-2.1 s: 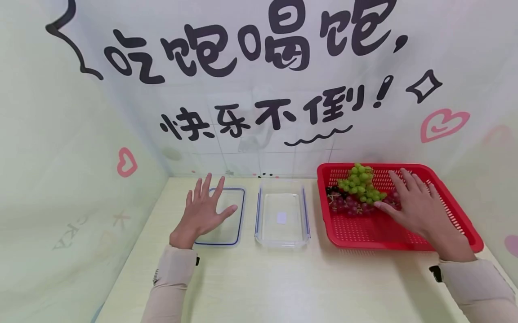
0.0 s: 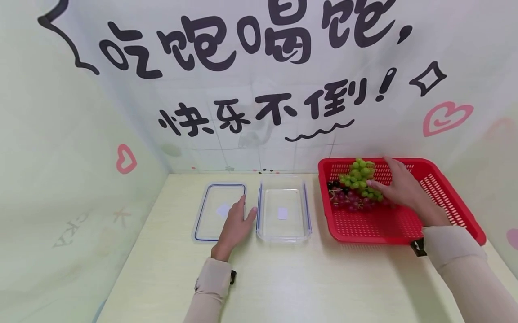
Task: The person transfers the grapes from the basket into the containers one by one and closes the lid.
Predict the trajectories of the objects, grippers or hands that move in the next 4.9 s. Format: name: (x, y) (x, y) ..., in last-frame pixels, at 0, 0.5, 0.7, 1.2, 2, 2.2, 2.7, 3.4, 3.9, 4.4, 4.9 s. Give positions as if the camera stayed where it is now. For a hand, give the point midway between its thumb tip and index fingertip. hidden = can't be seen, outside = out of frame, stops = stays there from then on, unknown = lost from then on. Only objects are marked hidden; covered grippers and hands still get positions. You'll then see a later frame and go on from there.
green grape bunch: (358, 174) (358, 174) (358, 174) (358, 174) (356, 174) (356, 174) (356, 173) (358, 173) (359, 168) (362, 162) (357, 151)
left hand: (243, 200) (248, 200) (249, 200) (253, 199) stops
right hand: (366, 170) (366, 167) (365, 164) (361, 163) (352, 163) (349, 167) (351, 163) (356, 160) (360, 157) (364, 151) (361, 141)

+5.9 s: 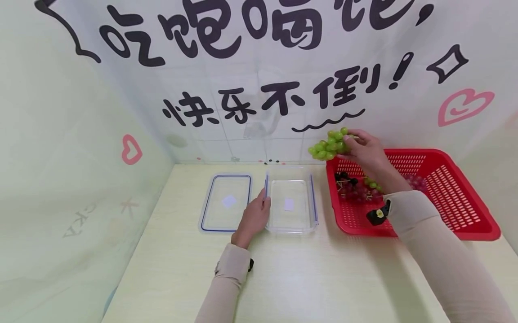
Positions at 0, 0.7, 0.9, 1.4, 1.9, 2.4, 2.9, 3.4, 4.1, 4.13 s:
green grape bunch: (330, 145) (306, 157) (301, 160) (292, 165) (286, 171) (285, 175) (285, 183) (286, 183) (290, 181) (290, 181)
right hand: (335, 133) (309, 146) (304, 148) (295, 155) (290, 162) (289, 167) (285, 172) (288, 171) (296, 163) (297, 162)

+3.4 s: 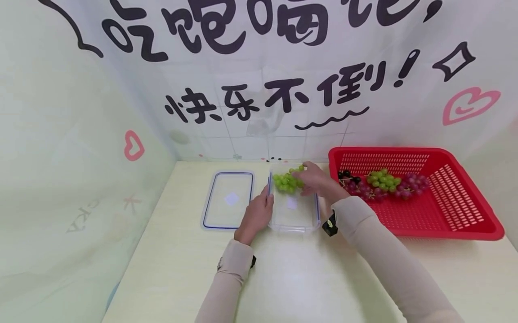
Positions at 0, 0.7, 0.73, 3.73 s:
right hand: (291, 169) (299, 161) (299, 160) unknown

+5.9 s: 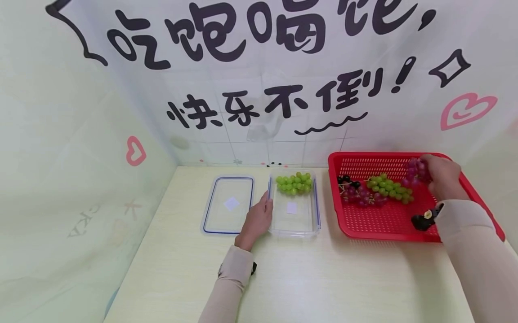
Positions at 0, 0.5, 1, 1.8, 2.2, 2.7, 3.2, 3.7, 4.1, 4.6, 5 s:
red grape bunch: hidden hidden (389, 160) (362, 162) (345, 166) (325, 179) (314, 187) (307, 192) (301, 196) (291, 204) (285, 207)

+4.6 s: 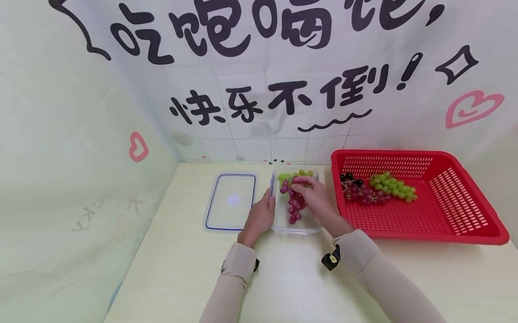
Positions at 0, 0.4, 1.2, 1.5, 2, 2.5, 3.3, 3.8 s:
red grape bunch: (294, 201) (287, 205) stops
right hand: (286, 182) (279, 186) (277, 196) (277, 197) (280, 195) (285, 190) (304, 169) (331, 160)

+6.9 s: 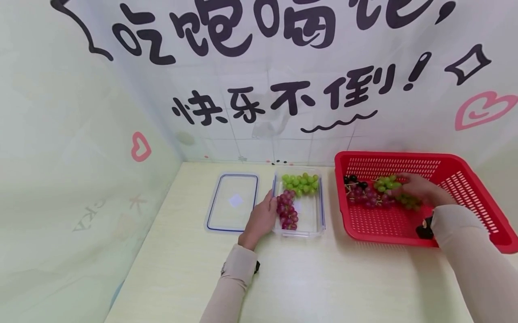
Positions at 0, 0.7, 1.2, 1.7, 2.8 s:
green grape bunch: (396, 191) (394, 194) (397, 191) (395, 183) (372, 165)
right hand: (379, 184) (384, 186) (387, 182) (386, 173) (363, 154)

